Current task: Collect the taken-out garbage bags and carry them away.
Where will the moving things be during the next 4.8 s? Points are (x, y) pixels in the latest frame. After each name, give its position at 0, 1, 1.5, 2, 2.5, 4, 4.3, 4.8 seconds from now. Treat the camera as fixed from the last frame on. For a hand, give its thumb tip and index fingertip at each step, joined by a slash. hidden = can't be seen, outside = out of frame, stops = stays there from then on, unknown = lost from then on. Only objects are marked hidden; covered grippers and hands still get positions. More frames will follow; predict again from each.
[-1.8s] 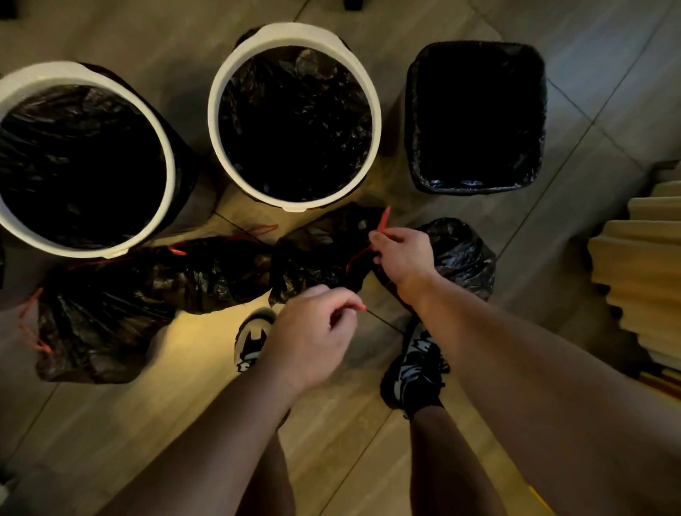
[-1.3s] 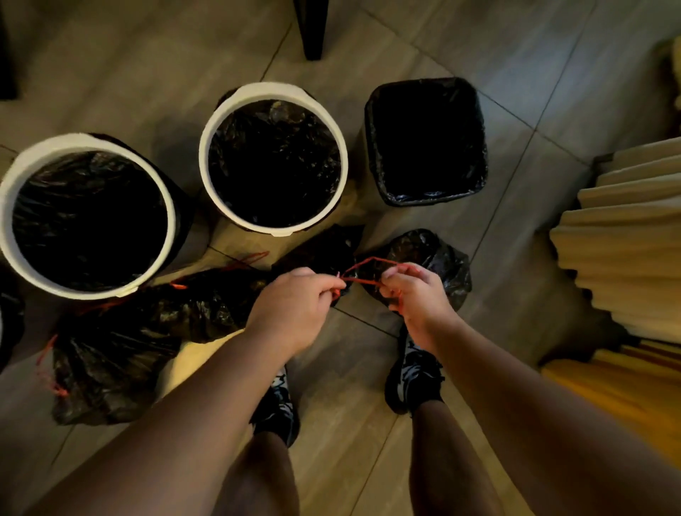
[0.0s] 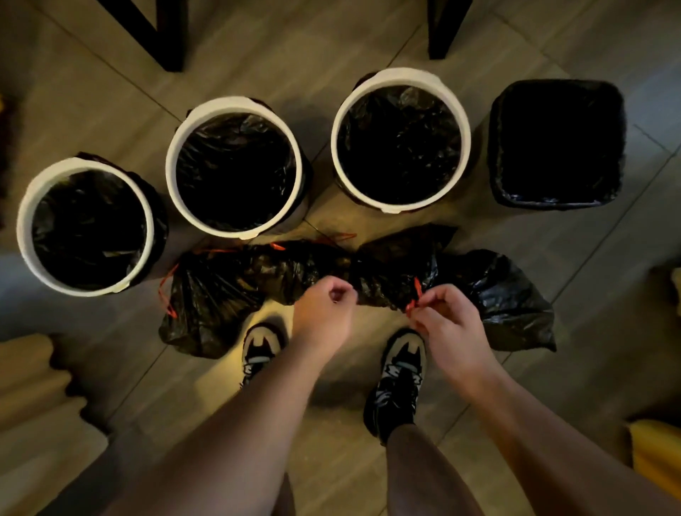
black garbage bag with red drawstring: (298, 269) (296, 265) (292, 270) (300, 268) (277, 257) (266, 281) (264, 280) (256, 272)
black garbage bag with red drawstring: (404, 264) (376, 251) (379, 248) (383, 248) (379, 245) (325, 258) (319, 256) (310, 242)
black garbage bag with red drawstring: (502, 300) (439, 296) (440, 301) (455, 301) (465, 302) (370, 299) (358, 290) (342, 273)
left hand: (349, 287)/(350, 288) (296, 280)/(301, 275) (293, 296)/(297, 273) (289, 264)/(296, 264) (339, 274)/(341, 274) (171, 293)/(159, 299) (161, 284)/(166, 287) (217, 252)/(221, 254)
right hand: (414, 310)/(417, 306) (355, 283)/(344, 282) (347, 266)/(342, 278) (381, 280)/(380, 274) (401, 272)/(393, 259) (328, 306)/(319, 301) (327, 285)/(318, 285) (299, 273)/(318, 290)

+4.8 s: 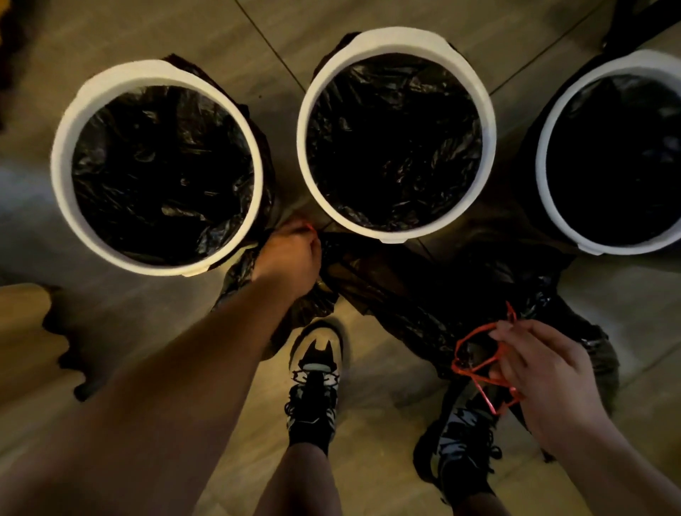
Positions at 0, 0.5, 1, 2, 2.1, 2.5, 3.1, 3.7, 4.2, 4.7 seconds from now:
black garbage bag with red drawstring: (298, 301) (300, 299) (271, 272) (310, 299) (307, 302) (275, 324) (274, 297) (301, 316) hidden hidden
black garbage bag with red drawstring: (396, 293) (398, 294) (404, 300) (453, 327) (449, 329) (446, 318) (435, 317) (470, 350) outside hidden
black garbage bag with red drawstring: (509, 279) (510, 272) (527, 293) (588, 328) (578, 328) (574, 317) (546, 309) (631, 348) outside hidden
black garbage bag with red drawstring: (580, 346) (581, 340) (613, 361) outside outside (679, 404) (640, 389) outside outside hidden
left hand: (316, 241)/(312, 242) (303, 259)/(304, 249) (303, 306)/(298, 300) (312, 330)/(308, 352) (318, 335)/(310, 365) (354, 297)/(351, 256) (367, 288)/(363, 294) (350, 362)/(341, 338) unknown
right hand: (501, 325)/(494, 344) (498, 325)/(489, 343) (545, 364)/(530, 373) (612, 400)/(597, 388) (605, 407)/(585, 399) (568, 399)/(540, 394) (544, 394)/(526, 390) outside outside unknown

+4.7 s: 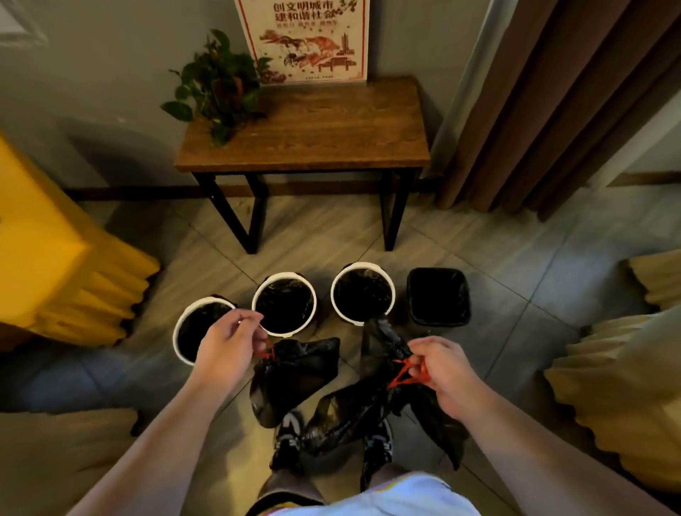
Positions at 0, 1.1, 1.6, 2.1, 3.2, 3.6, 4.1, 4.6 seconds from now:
black garbage bag with red drawstring: (292, 377) (141, 404) outside outside hidden hidden hidden hidden
black garbage bag with red drawstring: (343, 417) (229, 446) (167, 503) outside outside hidden hidden hidden
black garbage bag with red drawstring: (383, 349) (251, 370) (167, 427) outside hidden hidden hidden hidden
black garbage bag with red drawstring: (434, 417) (285, 423) (214, 441) outside outside hidden hidden hidden
left hand: (251, 321)/(264, 320) (89, 368)/(127, 368) outside outside unknown
right hand: (414, 351)/(409, 348) (283, 340)/(281, 344) (155, 403)/(155, 408) outside unknown

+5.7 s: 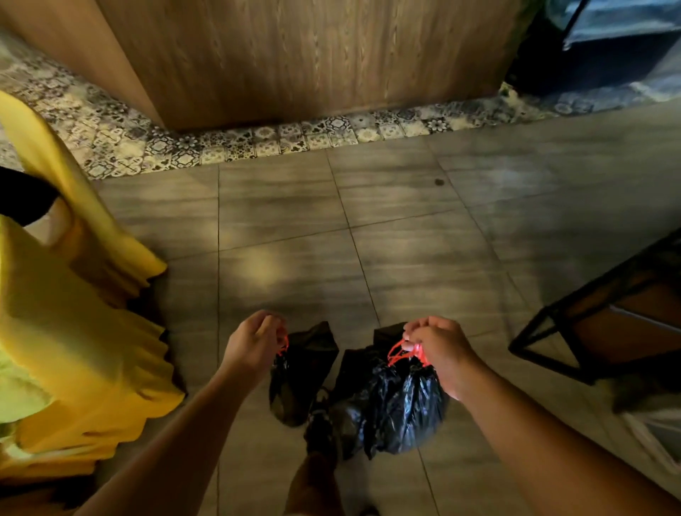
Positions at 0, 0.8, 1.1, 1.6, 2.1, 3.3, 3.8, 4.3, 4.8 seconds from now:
black garbage bag with red drawstring: (300, 372) (287, 186) (292, 137) (284, 93) (268, 61) (256, 30) (259, 52) (262, 66) (261, 61)
black garbage bag with red drawstring: (351, 410) (325, 210) (326, 161) (314, 109) (296, 70) (272, 38) (275, 58) (276, 75) (274, 70)
black garbage bag with red drawstring: (383, 351) (349, 171) (344, 130) (326, 85) (309, 50) (287, 24) (286, 47) (287, 64) (284, 61)
black garbage bag with red drawstring: (406, 406) (365, 201) (359, 155) (341, 101) (319, 63) (289, 35) (288, 55) (290, 73) (287, 70)
left hand: (276, 313)/(288, 320) (281, 150)/(288, 155) (276, 112)/(284, 116) (267, 71)/(274, 73) (259, 53)/(263, 48) (249, 26)/(250, 30) (253, 47)/(256, 51) (264, 66)/(265, 72) (267, 63)/(266, 67)
right hand: (410, 336)/(404, 329) (367, 162)/(363, 160) (354, 132)/(351, 128) (334, 79)/(332, 75) (320, 47)/(318, 45) (293, 25)/(292, 26) (293, 45)/(292, 47) (293, 66)/(293, 68) (294, 66)/(292, 68)

